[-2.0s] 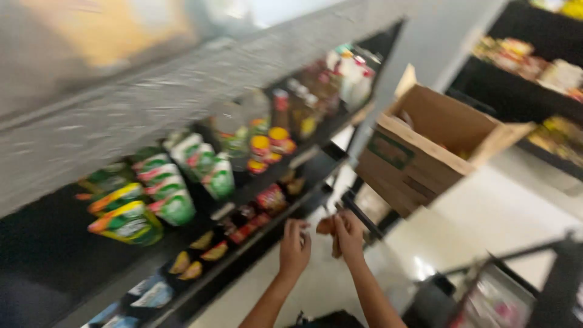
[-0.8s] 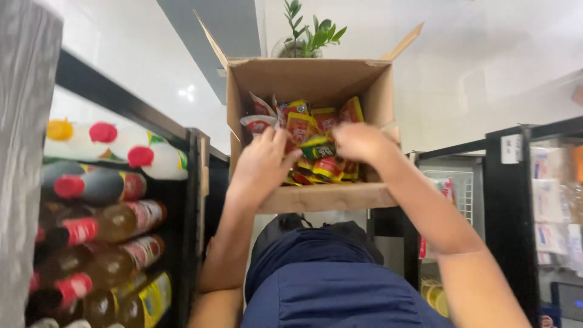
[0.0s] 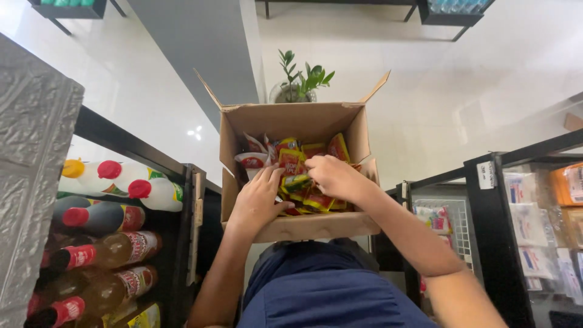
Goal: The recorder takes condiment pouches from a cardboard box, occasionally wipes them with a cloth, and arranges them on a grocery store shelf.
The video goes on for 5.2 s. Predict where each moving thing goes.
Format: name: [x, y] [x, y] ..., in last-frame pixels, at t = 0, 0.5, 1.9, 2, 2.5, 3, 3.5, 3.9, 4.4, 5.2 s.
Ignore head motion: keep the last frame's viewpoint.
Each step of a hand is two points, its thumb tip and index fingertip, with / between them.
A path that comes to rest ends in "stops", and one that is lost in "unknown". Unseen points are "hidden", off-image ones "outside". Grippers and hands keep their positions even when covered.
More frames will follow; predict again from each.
orange patterned cloth: hidden [385, 250] outside outside outside outside outside outside outside outside
green Datu Puti pouch: [297, 184] [364, 291] outside outside outside outside outside outside outside outside
left hand: [292, 204]/[278, 171] [345, 262]/[362, 211] outside outside outside outside outside outside outside outside
right hand: [320, 182]/[320, 182] [384, 235]/[383, 233] outside outside outside outside outside outside outside outside

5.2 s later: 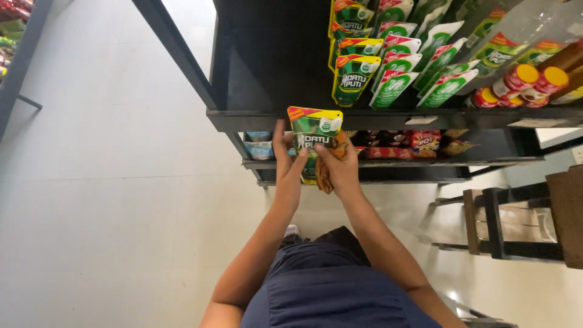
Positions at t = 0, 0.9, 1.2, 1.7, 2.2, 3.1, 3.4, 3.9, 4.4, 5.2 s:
orange patterned cloth: [330, 166] [328, 139] [378, 113] [361, 153] [354, 114] [367, 116] [365, 118] [415, 163] [564, 249] outside
green Datu Puti pouch: [313, 141] [323, 154] [324, 150] [311, 104] [363, 76] [363, 75] [362, 74] [363, 90] [363, 90] hidden
left hand: [296, 149]/[274, 124] [336, 171]/[332, 139] [343, 162]/[336, 134] [312, 100]/[315, 96] [367, 92]/[364, 68] [349, 101]/[328, 70] [348, 101]/[337, 79] [403, 159]/[396, 152] [553, 244]/[571, 236] outside
right hand: [318, 145]/[325, 133] [323, 123]/[334, 122] [406, 90]/[396, 102] [381, 137]/[374, 140] [360, 95]/[377, 78] [352, 100]/[375, 84] [357, 98]/[370, 85] [433, 147]/[440, 143] [579, 257]/outside outside

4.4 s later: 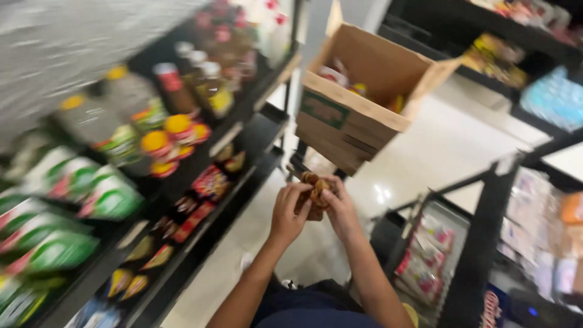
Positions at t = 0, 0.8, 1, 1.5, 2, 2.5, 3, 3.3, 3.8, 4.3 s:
orange patterned cloth: [316, 194] [436, 79] [415, 76] [397, 101] [385, 118] [399, 92] [429, 61] [434, 45] [419, 87] [464, 82]
red and yellow Datu Puti pouch: hidden [364, 115] [364, 115] [364, 115] [357, 125] [367, 96] [394, 61] [412, 41] [419, 62] [430, 81]
red and yellow Datu Puti pouch: hidden [360, 96] [360, 96] [360, 96] [353, 106] [366, 72] [396, 39] [419, 15] [421, 40] [426, 60]
left hand: [309, 198]/[308, 186] [361, 68]/[363, 63] [360, 52]/[363, 52] [359, 61]/[360, 58] [361, 58]/[362, 57] [359, 65]/[359, 62] [369, 62]/[367, 49] [396, 89]/[395, 51] [394, 83]/[396, 79] [399, 109]/[397, 93]
right hand: [325, 191]/[323, 179] [441, 90]/[438, 89] [418, 73]/[417, 75] [361, 123]/[355, 107] [358, 123]/[358, 126] [377, 104]/[378, 105] [405, 80]/[406, 81] [411, 70]/[404, 62] [404, 84]/[409, 74] [486, 82]/[483, 66]

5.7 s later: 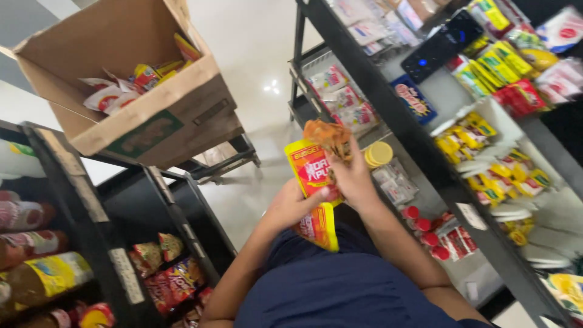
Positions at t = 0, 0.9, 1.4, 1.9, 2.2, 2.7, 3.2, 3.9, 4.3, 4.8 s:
orange patterned cloth: [330, 139] [334, 271] [296, 267] outside outside outside outside outside outside hidden
red and yellow Datu Puti pouch: [312, 170] [327, 263] outside outside outside outside outside outside outside outside
red and yellow Datu Puti pouch: [318, 226] [353, 299] outside outside outside outside outside outside outside outside
left hand: [326, 193]/[329, 183] [321, 263]/[324, 244] outside/[297, 320] outside outside outside outside outside outside outside
right hand: [330, 155]/[338, 131] [345, 274]/[329, 260] [289, 258]/[269, 248] outside outside outside outside outside outside outside

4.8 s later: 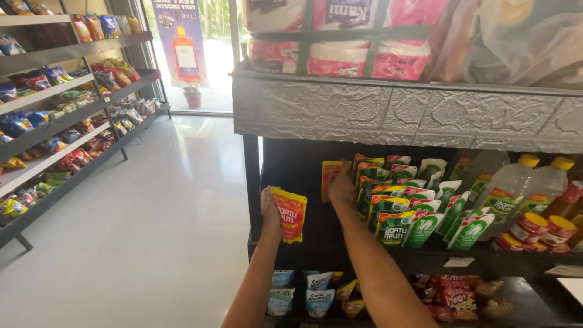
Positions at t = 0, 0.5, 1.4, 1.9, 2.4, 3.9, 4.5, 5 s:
orange patterned cloth: hidden hidden [336, 292] [356, 320] outside outside outside [346, 320]
red and yellow Datu Puti pouch: [334, 179] [330, 176] [326, 194] stops
red and yellow Datu Puti pouch: [288, 214] [288, 211] outside outside outside outside outside [320, 277]
left hand: [267, 187]/[276, 188] [267, 184]/[278, 195] [325, 292]/[334, 282] [339, 321]/[352, 300] outside/[338, 316] [302, 317]/[322, 282] [298, 312]/[316, 293] [330, 292]/[304, 269]
right hand: [333, 175]/[346, 159] [325, 188]/[323, 195] [347, 272]/[346, 269] outside/[358, 318] outside outside outside [344, 304]/[347, 283]

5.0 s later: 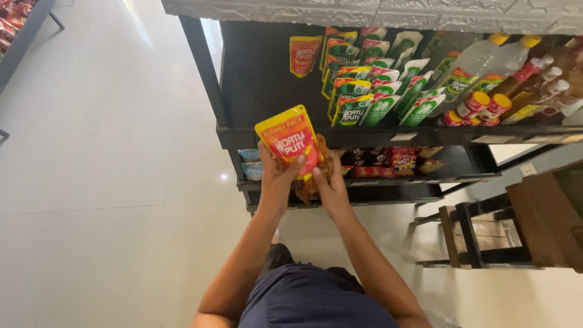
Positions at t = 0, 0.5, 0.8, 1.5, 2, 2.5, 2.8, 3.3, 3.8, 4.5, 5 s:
orange patterned cloth: [315, 180] [308, 113] [301, 104] [301, 86] [322, 125] [432, 220] [514, 239] outside outside outside outside
red and yellow Datu Puti pouch: [291, 142] [306, 67] [308, 57] [310, 40] [312, 36] [312, 36] hidden hidden hidden hidden hidden
left hand: [302, 156]/[278, 136] [304, 79]/[292, 54] [305, 57]/[304, 46] [306, 57]/[283, 41] [316, 105]/[313, 103] [438, 213]/[433, 207] [510, 224]/[507, 218] outside outside outside outside
right hand: [315, 167]/[321, 150] [302, 91]/[316, 76] [291, 99]/[303, 86] [283, 71]/[294, 57] [321, 117]/[322, 110] [449, 216]/[442, 216] [538, 244]/[531, 243] outside outside outside outside

